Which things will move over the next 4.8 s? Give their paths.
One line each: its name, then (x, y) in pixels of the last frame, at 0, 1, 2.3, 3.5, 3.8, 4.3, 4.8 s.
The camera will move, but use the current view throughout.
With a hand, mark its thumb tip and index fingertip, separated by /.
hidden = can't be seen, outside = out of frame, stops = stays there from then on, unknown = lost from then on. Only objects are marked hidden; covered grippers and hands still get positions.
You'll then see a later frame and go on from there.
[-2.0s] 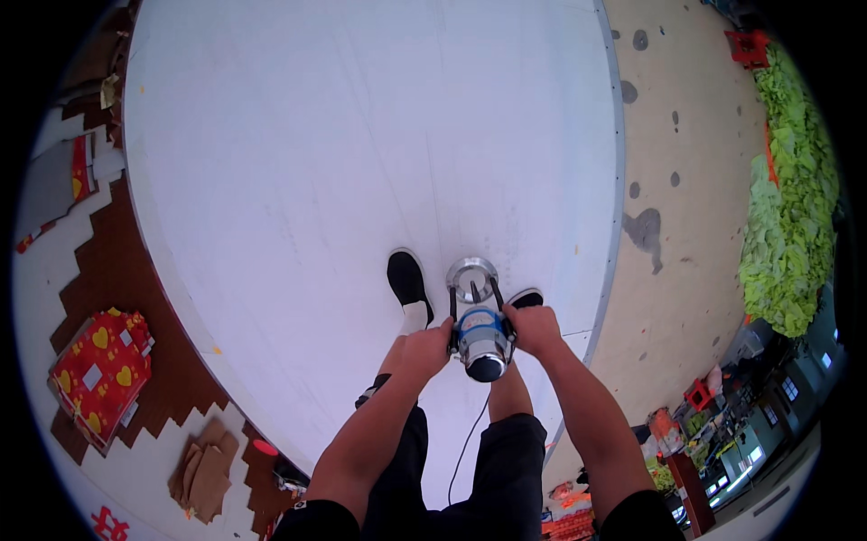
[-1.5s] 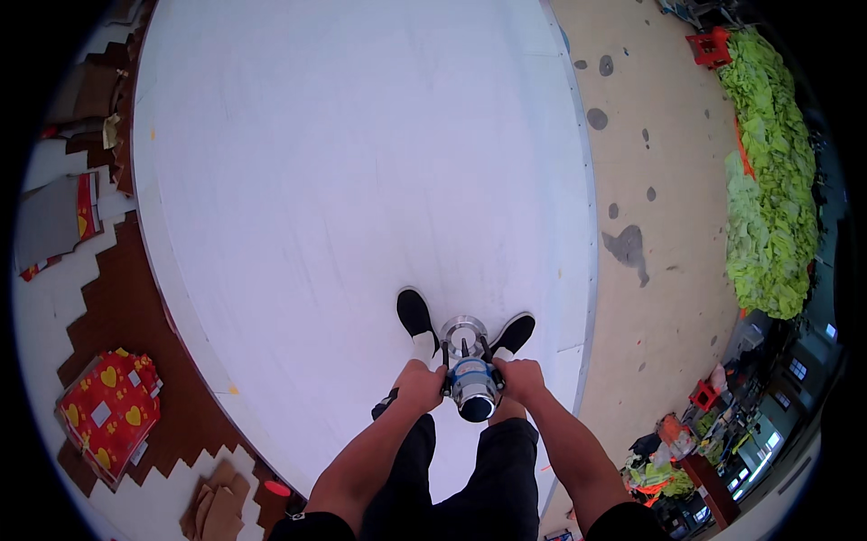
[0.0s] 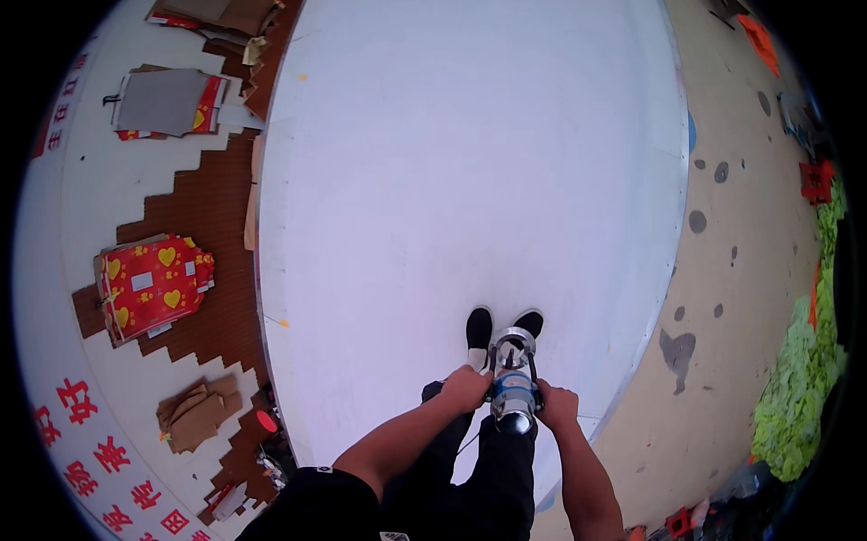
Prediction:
silver and blue electric cloth drill: (512, 385) (514, 369) (489, 291) (487, 275) (490, 263) stops
left hand: (481, 393)/(485, 379) (480, 378)/(481, 365) (457, 309)/(466, 288) (453, 290)/(460, 275) (458, 273)/(462, 266) (458, 284)/(466, 263) (457, 283)/(467, 261)
right hand: (538, 406)/(538, 384) (542, 381)/(541, 367) (522, 299)/(514, 280) (517, 287)/(514, 271) (523, 274)/(517, 257) stops

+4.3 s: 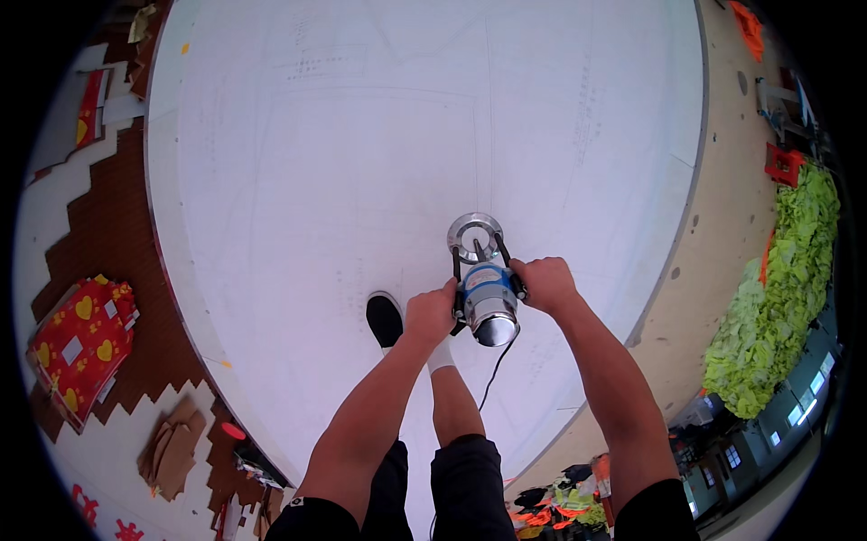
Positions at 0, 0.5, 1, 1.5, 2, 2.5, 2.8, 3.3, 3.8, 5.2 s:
silver and blue electric cloth drill: (485, 283) (482, 279) (486, 282) (386, 299) (365, 302) (366, 300) (368, 294) (359, 285) (364, 268) (368, 267)
left hand: (449, 309)/(454, 281) (444, 304)/(451, 274) (449, 310)/(453, 286) (348, 321)/(357, 294) (335, 323)/(340, 296) (337, 322)/(341, 296) (340, 312)/(344, 288) (329, 312)/(333, 283) (335, 297)/(340, 268) (338, 296)/(342, 270)
right hand: (527, 288)/(520, 272) (522, 283)/(519, 269) (527, 288)/(522, 275) (427, 311)/(418, 289) (402, 307)/(395, 293) (402, 304)/(396, 288) (406, 296)/(394, 277) (396, 290)/(389, 273) (401, 269)/(394, 255) (404, 270)/(395, 254)

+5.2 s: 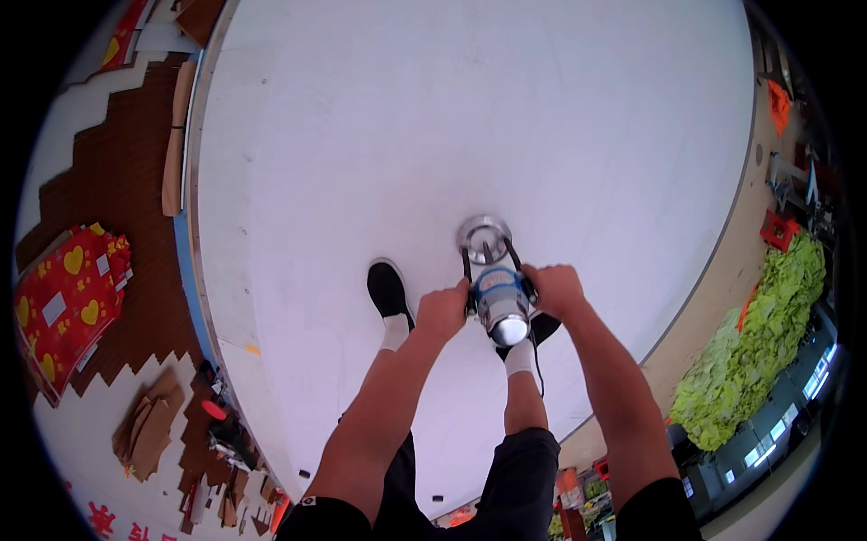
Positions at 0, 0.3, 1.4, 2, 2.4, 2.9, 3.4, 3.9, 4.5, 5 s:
silver and blue electric cloth drill: (497, 284) (458, 293) (349, 275) (355, 270) (355, 279) (364, 247) (362, 242) (364, 240) (368, 235) (402, 294)
left hand: (456, 306)/(464, 281) (414, 315)/(424, 289) (331, 309)/(328, 277) (335, 299)/(334, 270) (335, 313)/(332, 280) (344, 284)/(342, 254) (351, 281)/(344, 253) (353, 280)/(345, 252) (354, 272)/(348, 245) (369, 332)/(371, 295)
right hand: (535, 294)/(529, 278) (498, 304)/(492, 286) (384, 275)/(379, 261) (389, 266)/(383, 253) (391, 275)/(386, 263) (401, 239)/(394, 226) (396, 228)/(389, 217) (397, 226)/(389, 214) (401, 220)/(393, 208) (445, 293)/(437, 277)

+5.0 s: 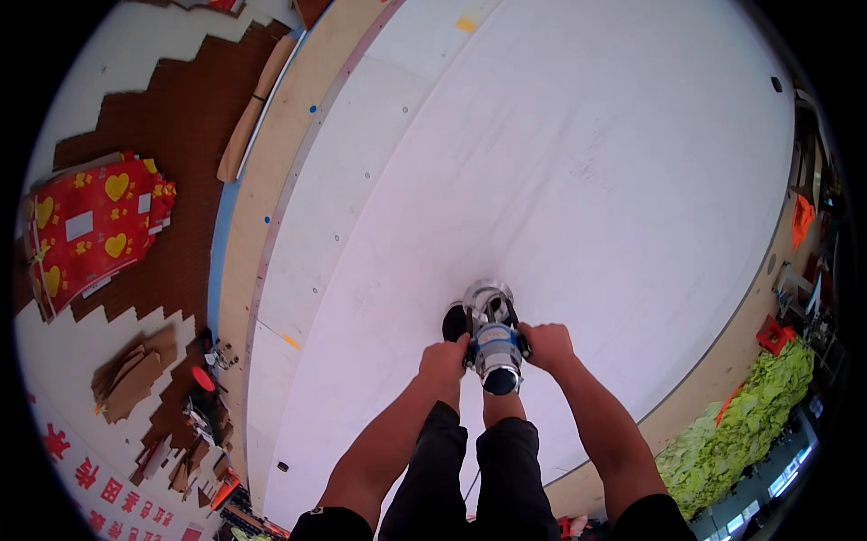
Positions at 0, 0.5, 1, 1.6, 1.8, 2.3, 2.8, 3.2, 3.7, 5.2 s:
silver and blue electric cloth drill: (494, 339) (511, 346) (497, 280) (488, 271) (492, 261) (491, 254) (490, 253) (492, 253) (485, 266) (391, 293)
left hand: (458, 362)/(467, 334) (474, 358)/(477, 343) (458, 288)/(465, 270) (447, 269)/(454, 257) (449, 258)/(461, 245) (449, 261)/(464, 239) (449, 263)/(464, 239) (451, 256)/(469, 237) (440, 280)/(455, 256) (362, 311)/(370, 286)
right hand: (528, 346)/(525, 333) (540, 362)/(539, 344) (528, 306)/(525, 278) (512, 300)/(516, 273) (514, 290)/(518, 263) (520, 276)/(521, 259) (523, 274)/(523, 258) (521, 275)/(525, 259) (518, 284)/(517, 268) (422, 300)/(420, 288)

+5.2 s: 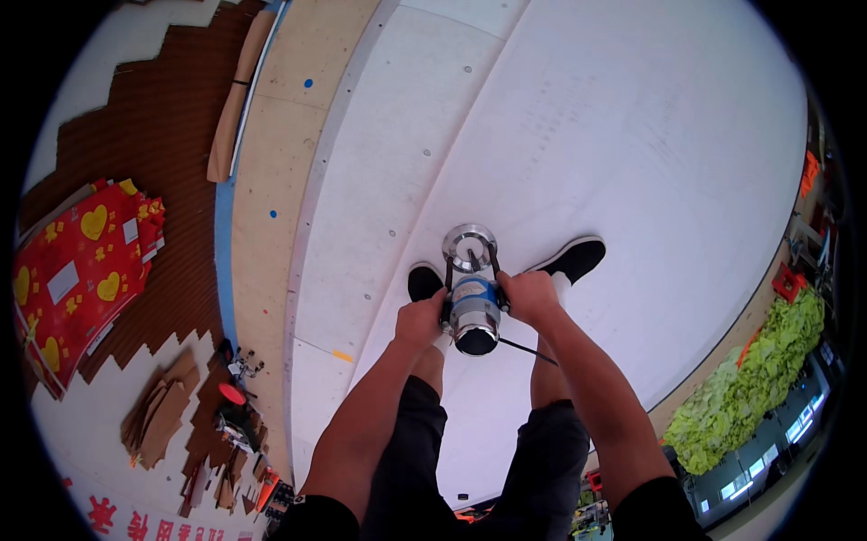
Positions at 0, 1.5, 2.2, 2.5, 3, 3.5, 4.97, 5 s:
silver and blue electric cloth drill: (473, 293) (557, 209) (538, 183) (542, 182) (538, 179) (526, 177) (478, 152) (478, 153)
left hand: (438, 318)/(444, 288) (507, 235)/(521, 201) (501, 216)/(502, 181) (500, 212)/(504, 181) (495, 204)/(501, 174) (480, 204)/(489, 170) (440, 188)/(442, 154) (440, 187)/(443, 154)
right hand: (513, 297)/(508, 284) (601, 227)/(599, 212) (586, 188)/(579, 175) (588, 184)/(579, 172) (581, 179)/(575, 167) (576, 186)/(570, 172) (530, 150)/(526, 143) (530, 150)/(526, 143)

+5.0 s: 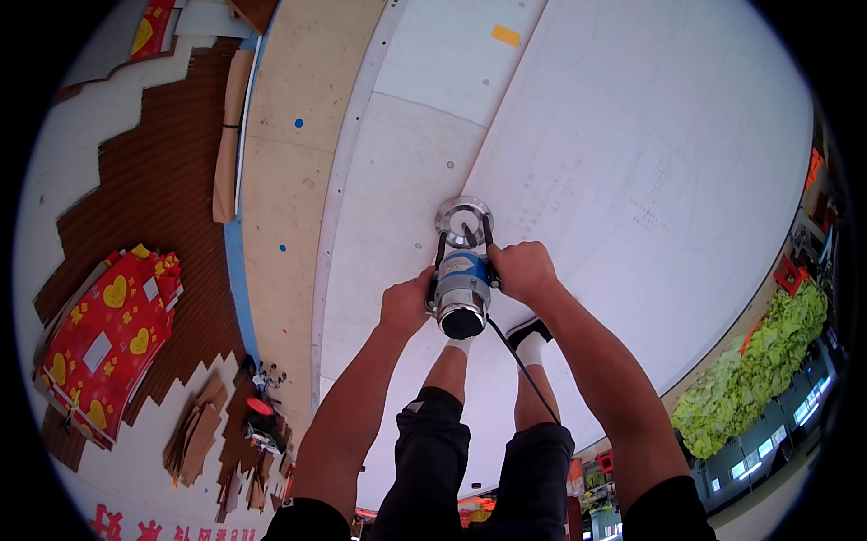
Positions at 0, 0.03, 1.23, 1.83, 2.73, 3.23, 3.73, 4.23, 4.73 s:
silver and blue electric cloth drill: (462, 270) (462, 271) (559, 317) (573, 311) (573, 305) (590, 306) (598, 288) stops
left hand: (432, 299)/(432, 267) (432, 299)/(432, 267) (516, 323)/(533, 302) (535, 323)/(549, 300) (538, 315)/(549, 295) (552, 317)/(564, 296) (559, 299)/(570, 278) stops
right hand: (506, 271)/(504, 262) (506, 271)/(503, 262) (584, 334)/(588, 318) (598, 325)/(601, 314) (600, 318)/(600, 303) (615, 319)/(615, 306) (624, 301)/(623, 289) stops

